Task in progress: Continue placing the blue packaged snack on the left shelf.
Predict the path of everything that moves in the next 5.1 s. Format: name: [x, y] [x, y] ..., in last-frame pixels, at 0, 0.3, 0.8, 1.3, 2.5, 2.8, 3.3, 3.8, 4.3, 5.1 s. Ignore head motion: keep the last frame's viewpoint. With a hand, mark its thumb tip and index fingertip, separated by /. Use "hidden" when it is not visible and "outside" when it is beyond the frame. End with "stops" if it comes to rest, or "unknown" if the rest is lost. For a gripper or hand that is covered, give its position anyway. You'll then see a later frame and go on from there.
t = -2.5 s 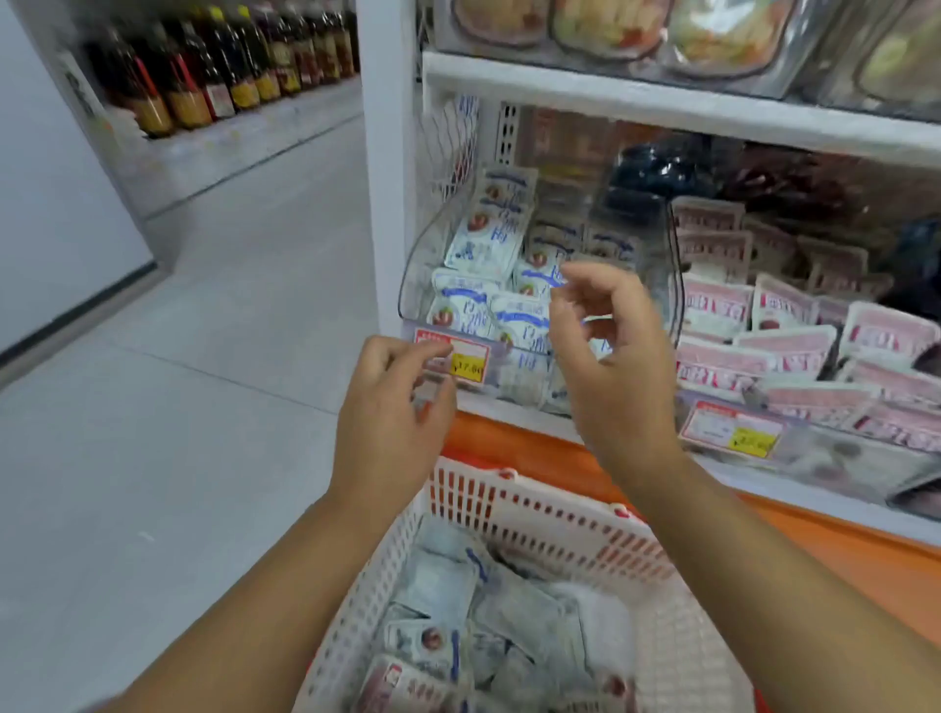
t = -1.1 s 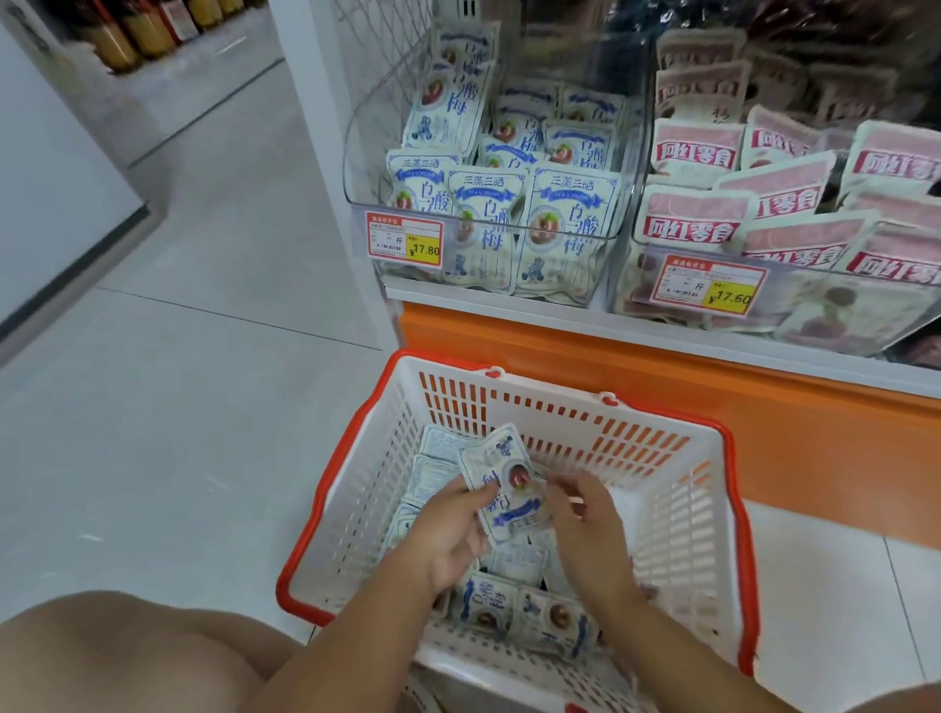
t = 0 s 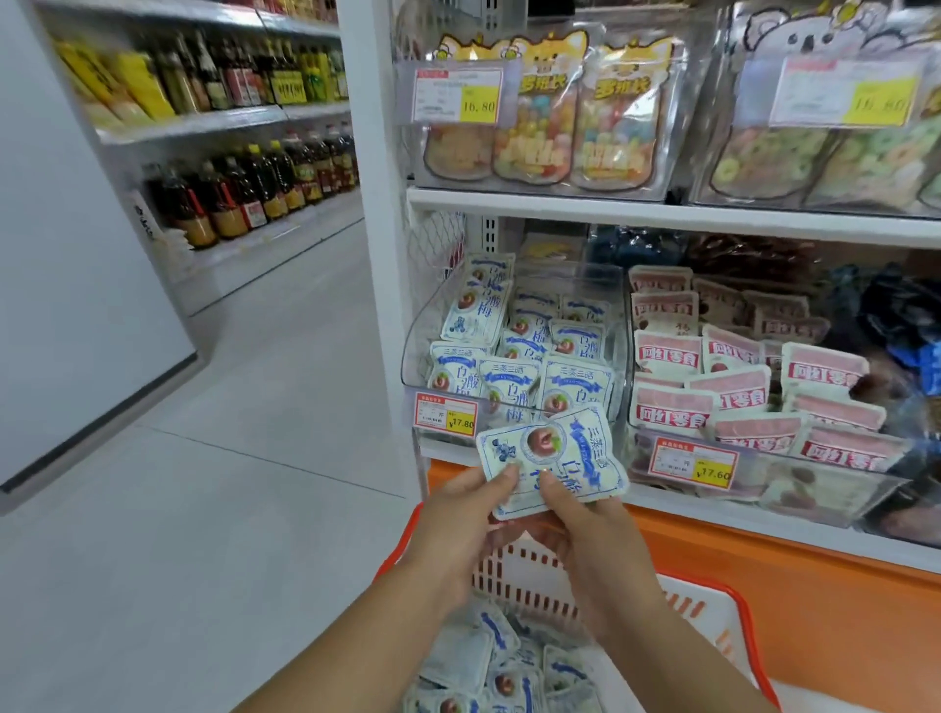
blue and white plum snack packet: [551, 460] [518, 288] [463, 312] stops
blue and white plum snack packet: hidden hidden hidden hidden [489, 618] [465, 607] [521, 589] [561, 547] [543, 400] [444, 357]
left hand: [512, 456]/[523, 458] [428, 365]/[414, 332] [433, 367]/[420, 340] [432, 373]/[416, 342] [470, 638]/[465, 602] [459, 617]/[454, 587] [505, 570]/[510, 572] [550, 537]/[550, 549] [487, 402]/[489, 404] [406, 376]/[392, 350]
right hand: [538, 465]/[536, 449] [513, 297]/[521, 280] [463, 319]/[491, 321] [476, 281]/[502, 290] [561, 656]/[558, 658] [545, 630]/[541, 637] [552, 600]/[552, 604] [581, 572]/[581, 559] [544, 411]/[571, 427] [452, 348]/[480, 341]

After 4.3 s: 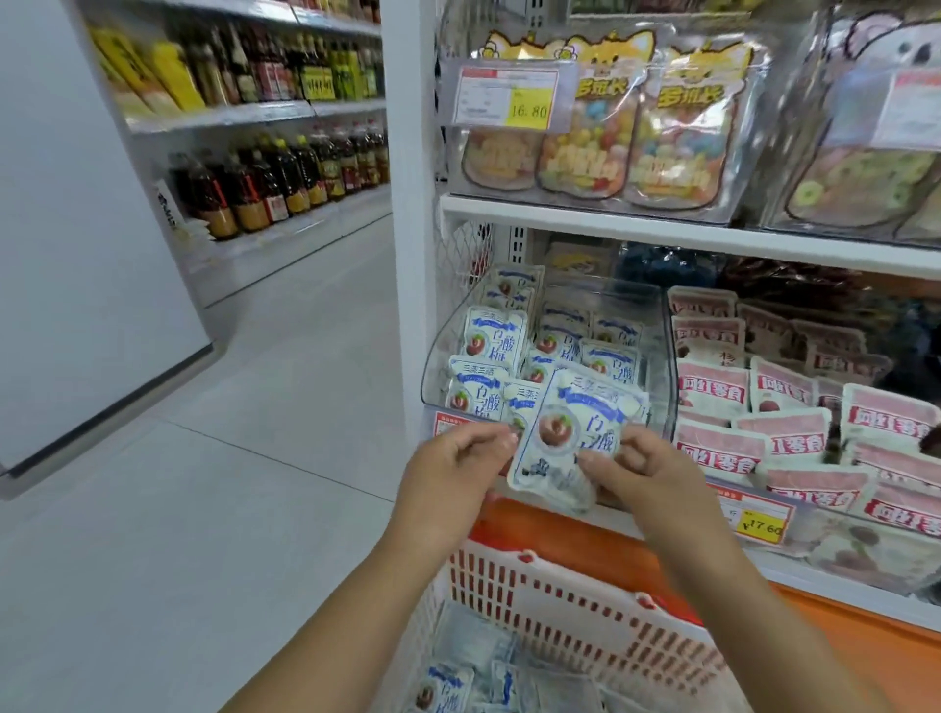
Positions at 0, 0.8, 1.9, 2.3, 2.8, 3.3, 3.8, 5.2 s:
blue and white plum snack packet: [575, 438] [466, 379] stops
blue and white plum snack packet: hidden hidden [528, 686] [547, 672] [581, 677] [607, 598] [596, 519] [561, 295]
left hand: [514, 437]/[514, 436] [426, 398]/[412, 369] outside/[497, 698] [532, 674]/[522, 672] [581, 633]/[561, 590] [572, 585]/[581, 578] [568, 499]/[567, 501] [446, 392]/[424, 353]
right hand: [576, 451]/[606, 471] [475, 370]/[505, 364] [564, 712]/[551, 669] [548, 670]/[554, 699] [599, 673]/[602, 673] [626, 604]/[607, 590] [610, 526]/[596, 514] [571, 286]/[592, 301]

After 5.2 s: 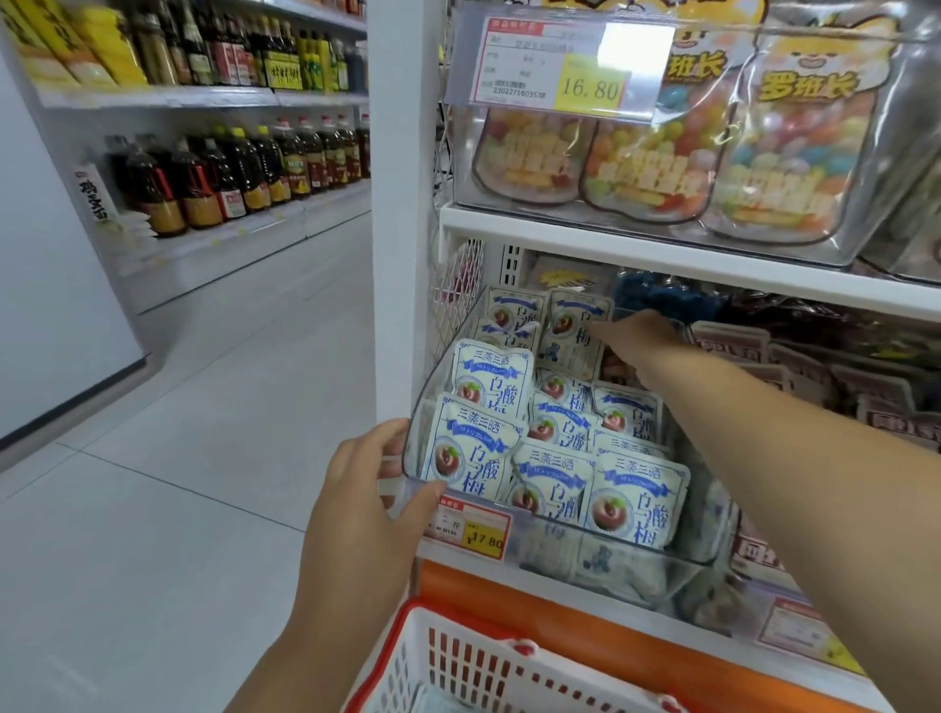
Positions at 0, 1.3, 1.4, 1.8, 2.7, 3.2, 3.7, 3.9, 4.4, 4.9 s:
blue and white plum snack packet: hidden outside outside outside outside [628, 658] [596, 347] [573, 368] stops
left hand: [441, 473]/[412, 417] outside outside outside outside outside/[605, 697] [460, 517]/[439, 443] [457, 513]/[439, 443] [448, 531]/[434, 462] outside/[524, 700]
right hand: [586, 322]/[608, 340] outside outside outside outside [654, 704]/[649, 687] [588, 351]/[615, 351] [567, 369]/[591, 385] [572, 371]/[607, 376] outside/[585, 706]

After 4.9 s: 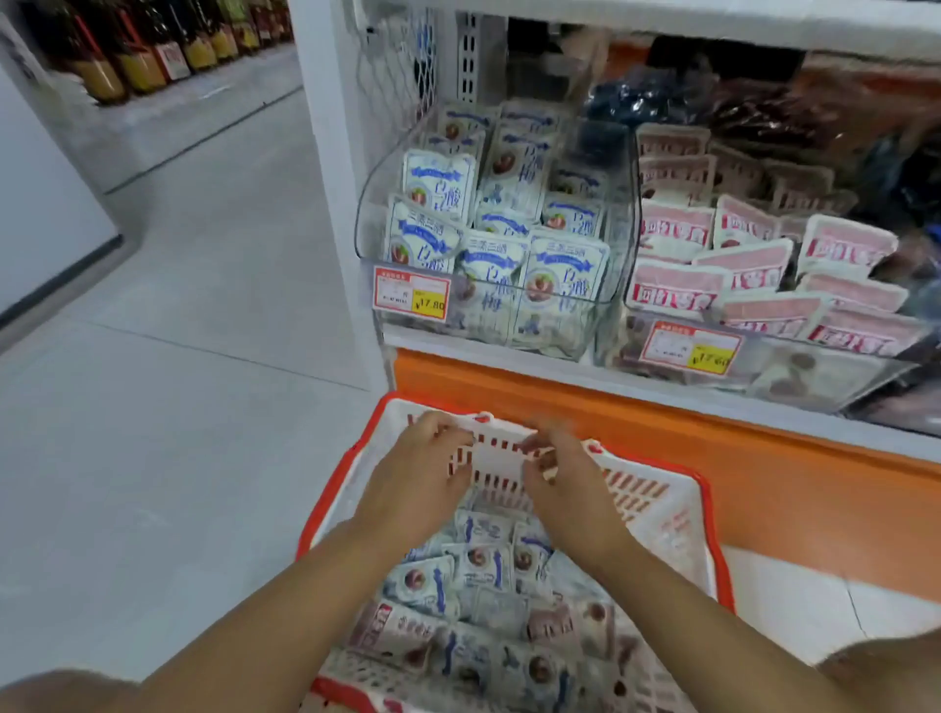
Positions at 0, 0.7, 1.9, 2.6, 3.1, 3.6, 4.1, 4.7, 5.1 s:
blue and white plum snack packet: [497, 610] [496, 628] [547, 529] [536, 536] [554, 361] [511, 198] [507, 209] [520, 216] [520, 216]
left hand: [468, 474]/[474, 443] [464, 600]/[459, 566] [527, 555]/[528, 541] [536, 542]/[536, 535] [505, 362]/[513, 346] [401, 268]/[347, 208] [411, 269]/[369, 212] [429, 392]/[410, 347] [462, 585]/[455, 552]
right hand: [527, 475]/[520, 441] [516, 606]/[529, 620] [570, 537]/[563, 537] [552, 551]/[561, 545] [556, 364]/[604, 390] [513, 198]/[536, 206] [506, 200]/[538, 224] [562, 340]/[546, 316] [538, 614]/[529, 574]

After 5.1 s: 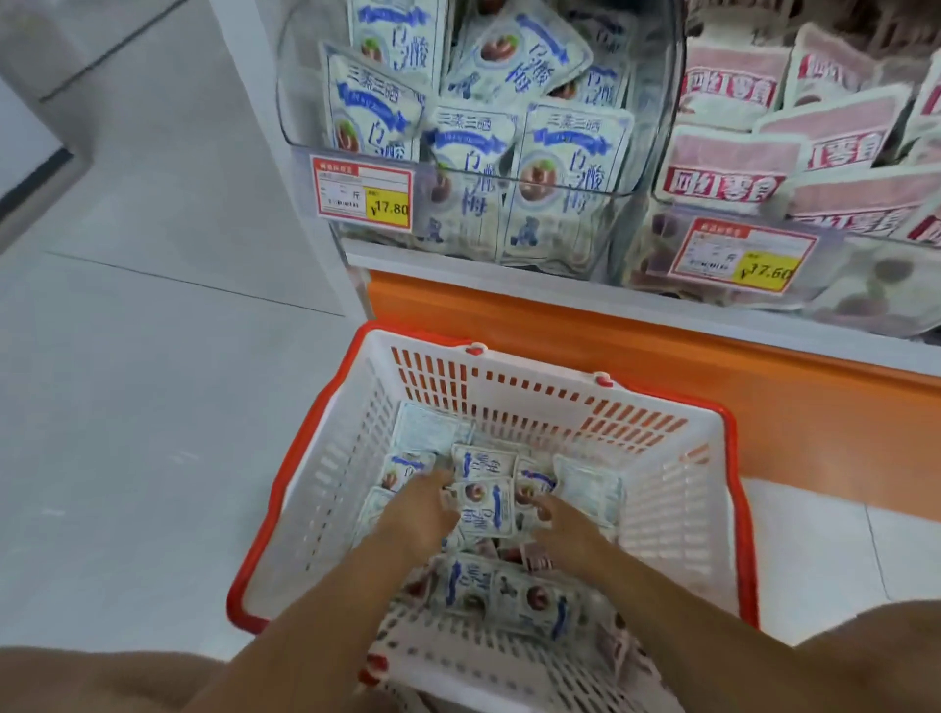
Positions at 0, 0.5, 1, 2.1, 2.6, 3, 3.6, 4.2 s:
blue and white plum snack packet: [372, 112] [372, 112] [372, 112] [372, 112] [352, 109] [337, 106] [315, 103] hidden
blue and white plum snack packet: [516, 54] [516, 54] [516, 54] [516, 54] [516, 54] [516, 54] [537, 34] [502, 13]
blue and white plum snack packet: [482, 507] [476, 509] [501, 434] [579, 326] [504, 100] outside [493, 92] [490, 89]
left hand: [456, 511]/[450, 477] [453, 519]/[446, 476] [488, 467]/[470, 449] [522, 338]/[525, 309] [390, 100]/[378, 17] [419, 55]/outside [478, 106]/[486, 65] [475, 103]/[493, 68]
right hand: [538, 535]/[529, 495] [490, 502]/[499, 509] [543, 410]/[537, 426] [580, 327]/[586, 302] [491, 86]/[527, 40] outside [561, 35]/[573, 53] outside

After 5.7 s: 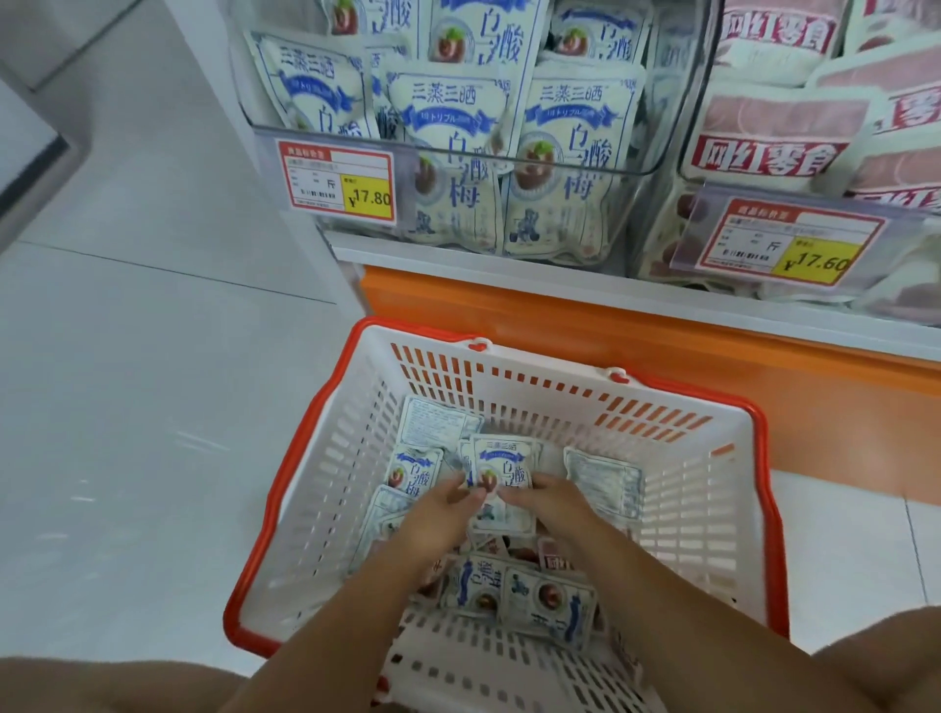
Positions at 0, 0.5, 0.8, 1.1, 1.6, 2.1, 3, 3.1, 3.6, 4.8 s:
blue and white plum snack packet: [501, 479] [514, 480] [529, 489] [557, 461] outside outside outside stops
blue and white plum snack packet: [603, 485] [603, 485] [603, 485] [603, 485] [603, 485] [603, 485] [603, 485] [603, 485] [605, 472] [526, 441]
left hand: [486, 486]/[481, 479] [518, 478]/[512, 472] [533, 494]/[522, 471] [559, 448]/[563, 425] [366, 133]/outside [350, 138]/[323, 47] [393, 269]/[389, 193] [439, 343]/[445, 280] [480, 508]/[475, 479] [525, 458]/[521, 443]
right hand: [490, 488]/[502, 488] [543, 443]/[545, 464] [573, 456]/[574, 472] [565, 443]/[575, 393] outside outside [611, 19]/outside [588, 261]/[561, 211] [588, 499]/[573, 473] [561, 430]/[537, 429]

